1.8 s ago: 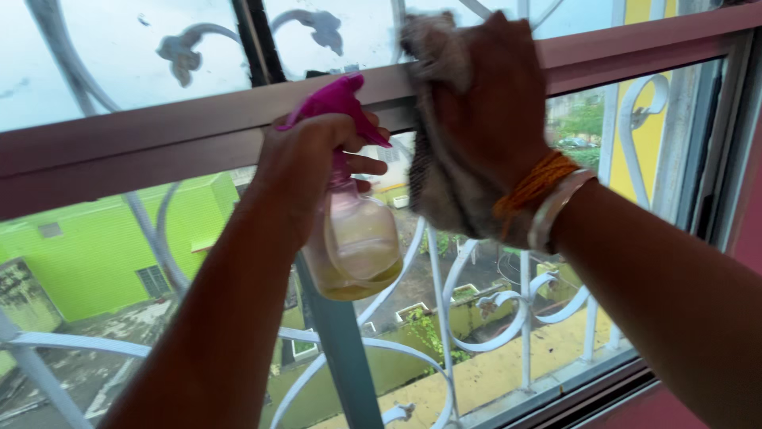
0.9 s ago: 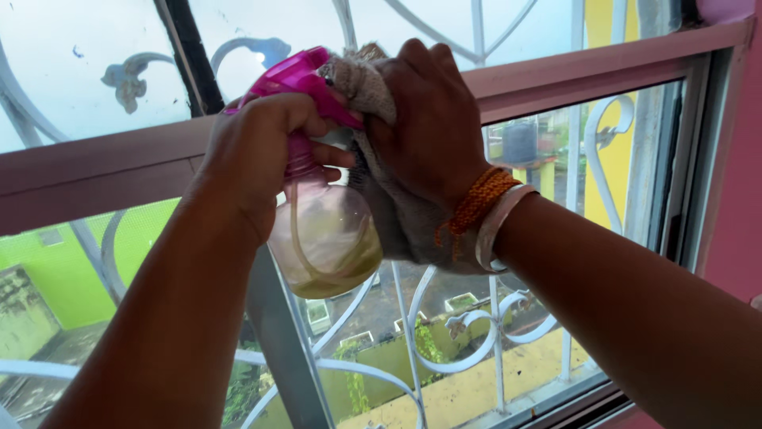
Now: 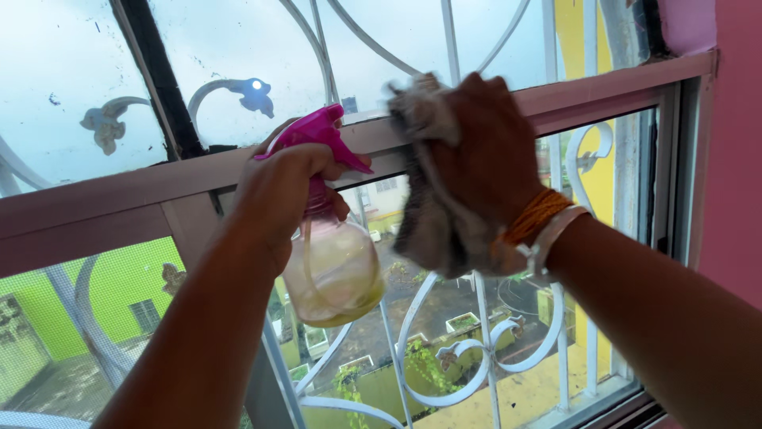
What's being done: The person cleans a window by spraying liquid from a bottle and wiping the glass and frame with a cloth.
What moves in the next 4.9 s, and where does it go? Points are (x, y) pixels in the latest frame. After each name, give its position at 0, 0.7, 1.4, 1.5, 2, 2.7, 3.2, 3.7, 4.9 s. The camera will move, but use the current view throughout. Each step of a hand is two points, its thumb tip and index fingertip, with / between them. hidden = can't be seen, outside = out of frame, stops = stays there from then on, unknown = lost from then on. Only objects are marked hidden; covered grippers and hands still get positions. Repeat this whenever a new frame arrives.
clear spray bottle with pink trigger: (326, 234) (335, 234) (387, 222) (388, 222) (392, 234) (401, 229) (406, 219) (408, 233) (496, 196)
grey cleaning cloth: (438, 191) (445, 198) (505, 184) (483, 187) (621, 141) (522, 168) (492, 179) (640, 141) (590, 156)
left hand: (329, 167)/(333, 163) (339, 168)/(338, 125) (392, 157)/(394, 115) (392, 157)/(396, 116) (406, 175)/(400, 115) (408, 173)/(396, 115) (414, 159)/(401, 116) (424, 174)/(404, 110) (519, 138)/(504, 94)
right hand: (433, 132)/(441, 122) (446, 132)/(445, 98) (501, 118)/(509, 94) (487, 123)/(492, 98) (616, 87)/(627, 72) (508, 102)/(518, 84) (492, 113)/(494, 85) (646, 81)/(655, 68) (595, 91)/(605, 72)

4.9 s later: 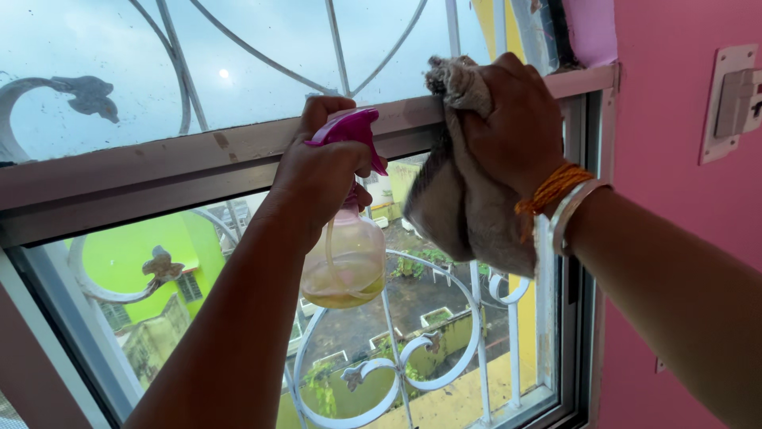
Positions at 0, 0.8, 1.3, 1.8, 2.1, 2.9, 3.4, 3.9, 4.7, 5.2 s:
clear spray bottle with pink trigger: (344, 226) (389, 212) (404, 214) (467, 195) (466, 191) (509, 185) (513, 189) (504, 189) (497, 194) (496, 193)
grey cleaning cloth: (464, 179) (517, 164) (589, 149) (540, 161) (588, 145) (584, 152) (577, 254) (562, 214) (564, 211) (571, 205)
left hand: (363, 163)/(354, 111) (415, 156)/(403, 101) (430, 154)/(415, 101) (493, 143)/(483, 90) (492, 139)/(483, 88) (536, 134)/(522, 79) (535, 140)/(525, 78) (534, 133)/(524, 120) (521, 143)/(517, 142) (520, 148)/(508, 134)
right hand: (465, 109)/(475, 89) (511, 100)/(520, 79) (600, 84)/(602, 74) (543, 103)/(546, 70) (597, 82)/(597, 63) (600, 91)/(617, 62) (577, 204)/(578, 185) (578, 169)/(581, 147) (589, 165)/(593, 135) unknown

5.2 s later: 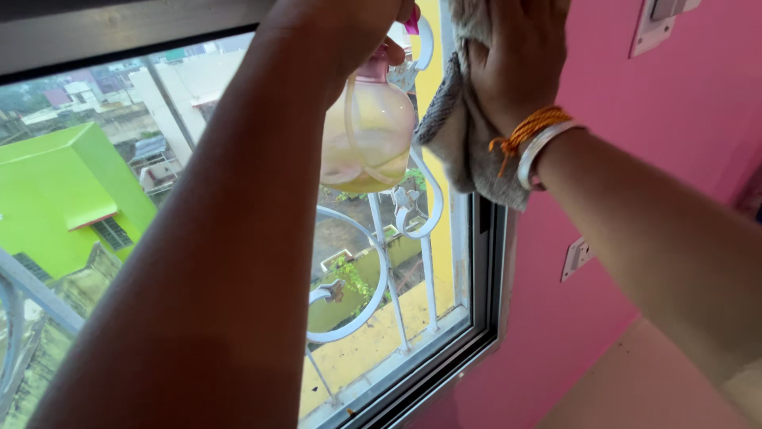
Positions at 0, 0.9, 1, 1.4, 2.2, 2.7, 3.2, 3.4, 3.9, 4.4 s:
clear spray bottle with pink trigger: (369, 105) (366, 99) (366, 99) (372, 155) (381, 256) (379, 287) (370, 327) (366, 367) (364, 307) (352, 310)
grey cleaning cloth: (474, 117) (488, 103) (489, 132) (492, 178) (482, 230) (491, 177) (484, 174) (484, 259) (484, 182) (478, 295)
left hand: (394, 28)/(379, 5) (404, 3)/outside (406, 7)/outside (404, 74)/outside (403, 193)/(401, 151) (399, 229)/(390, 202) (382, 278)/(389, 264) (374, 317)/(381, 302) (362, 260)/(369, 241) (356, 254)/(366, 244)

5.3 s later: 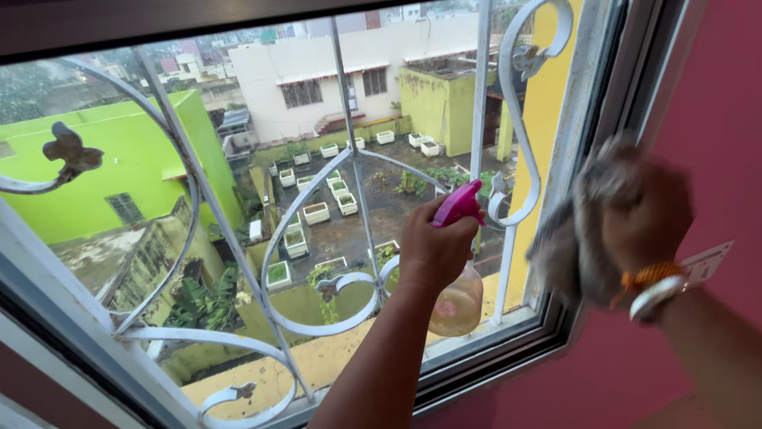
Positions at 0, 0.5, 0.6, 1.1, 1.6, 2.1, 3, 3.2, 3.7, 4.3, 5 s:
clear spray bottle with pink trigger: (457, 272) (455, 276) (457, 275) (462, 272) (466, 269) (471, 276) (462, 277) (460, 277) (444, 350) (440, 342) (446, 339)
grey cleaning cloth: (583, 226) (563, 270) (566, 307) (576, 203) (589, 219) (577, 301) (582, 285) (594, 189) (569, 334) (552, 319) (587, 250)
left hand: (470, 219)/(479, 211) (471, 223)/(479, 213) (473, 222)/(481, 212) (475, 222)/(483, 209) (477, 224)/(488, 209) (481, 227)/(491, 212) (475, 227)/(482, 211) (475, 226)/(482, 212) (458, 305)/(462, 293) stops
right hand: (615, 190)/(617, 175) (577, 230)/(586, 209) (581, 266)/(579, 242) (606, 170)/(609, 145) (616, 190)/(609, 166) (591, 258)/(590, 235) (590, 247)/(589, 225) (637, 157)/(628, 130) (575, 295)/(573, 276) (567, 299)/(566, 277) (629, 230)/(643, 204)

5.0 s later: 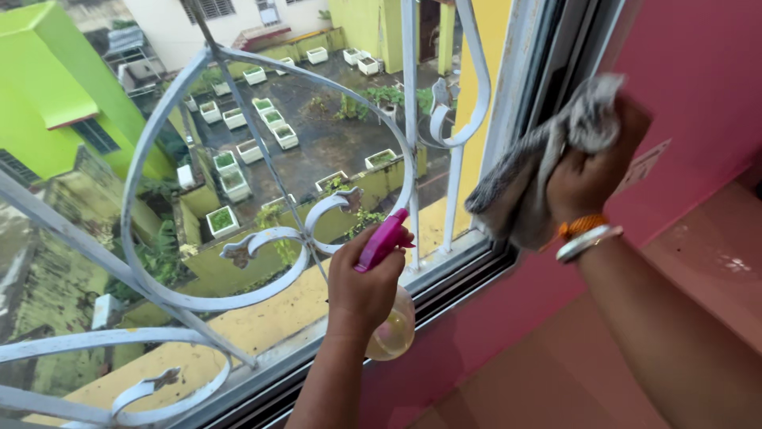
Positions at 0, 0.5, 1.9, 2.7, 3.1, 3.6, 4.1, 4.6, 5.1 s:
clear spray bottle with pink trigger: (388, 296) (399, 305) (397, 384) (375, 396) (379, 399) (374, 401) stops
grey cleaning cloth: (542, 167) (533, 184) (440, 352) (462, 338) (426, 336) (507, 293) (451, 355) (411, 373) (527, 280)
left hand: (398, 254)/(404, 237) (405, 268)/(410, 251) (397, 363)/(404, 346) (375, 376)/(386, 356) stops
right hand: (588, 139)/(608, 105) (559, 160)/(565, 128) (465, 313)/(442, 293) (470, 307)/(460, 282) (444, 321)/(431, 302) (485, 293)/(471, 281) (459, 311)/(444, 299) (415, 332)/(407, 328) (498, 275)/(494, 273)

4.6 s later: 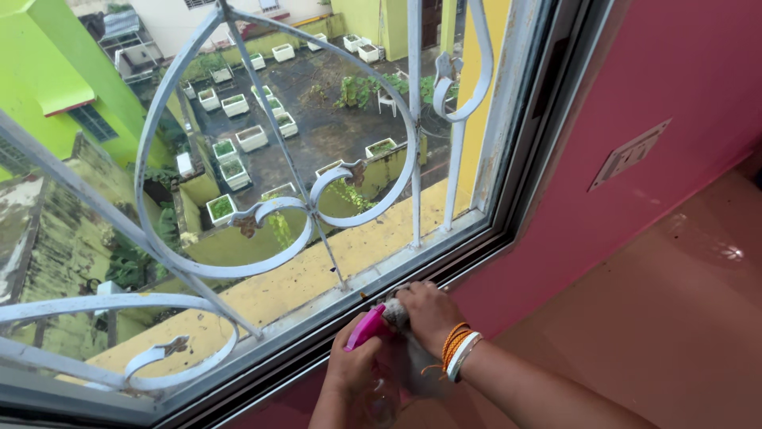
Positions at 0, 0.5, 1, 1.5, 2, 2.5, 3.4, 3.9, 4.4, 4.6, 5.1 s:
clear spray bottle with pink trigger: (375, 367) (372, 364) (375, 357) (373, 361) (373, 358) (347, 362) (335, 376) (327, 374) (325, 377) stops
grey cleaning cloth: (411, 340) (524, 252) (480, 304) (419, 326) (482, 280) (453, 294) (438, 304) (447, 307) (386, 349) (450, 307) (365, 360)
left hand: (377, 344)/(388, 324) (374, 340)/(385, 324) (375, 333)/(385, 318) (372, 335)/(381, 311) (373, 333)/(383, 317) (350, 344)/(359, 327) (333, 362)/(344, 346) (330, 361)/(340, 342) (327, 360)/(337, 341) (327, 361)/(338, 343) (325, 357)/(332, 328)
right hand: (415, 301)/(407, 297) (496, 248)/(492, 246) (487, 259)/(470, 251) (443, 302)/(436, 276) (459, 284)/(446, 264) (454, 286)/(442, 272) (417, 310)/(405, 289) (439, 280)/(453, 257) (389, 313)/(386, 287) (441, 279)/(441, 256) (382, 323)/(376, 299)

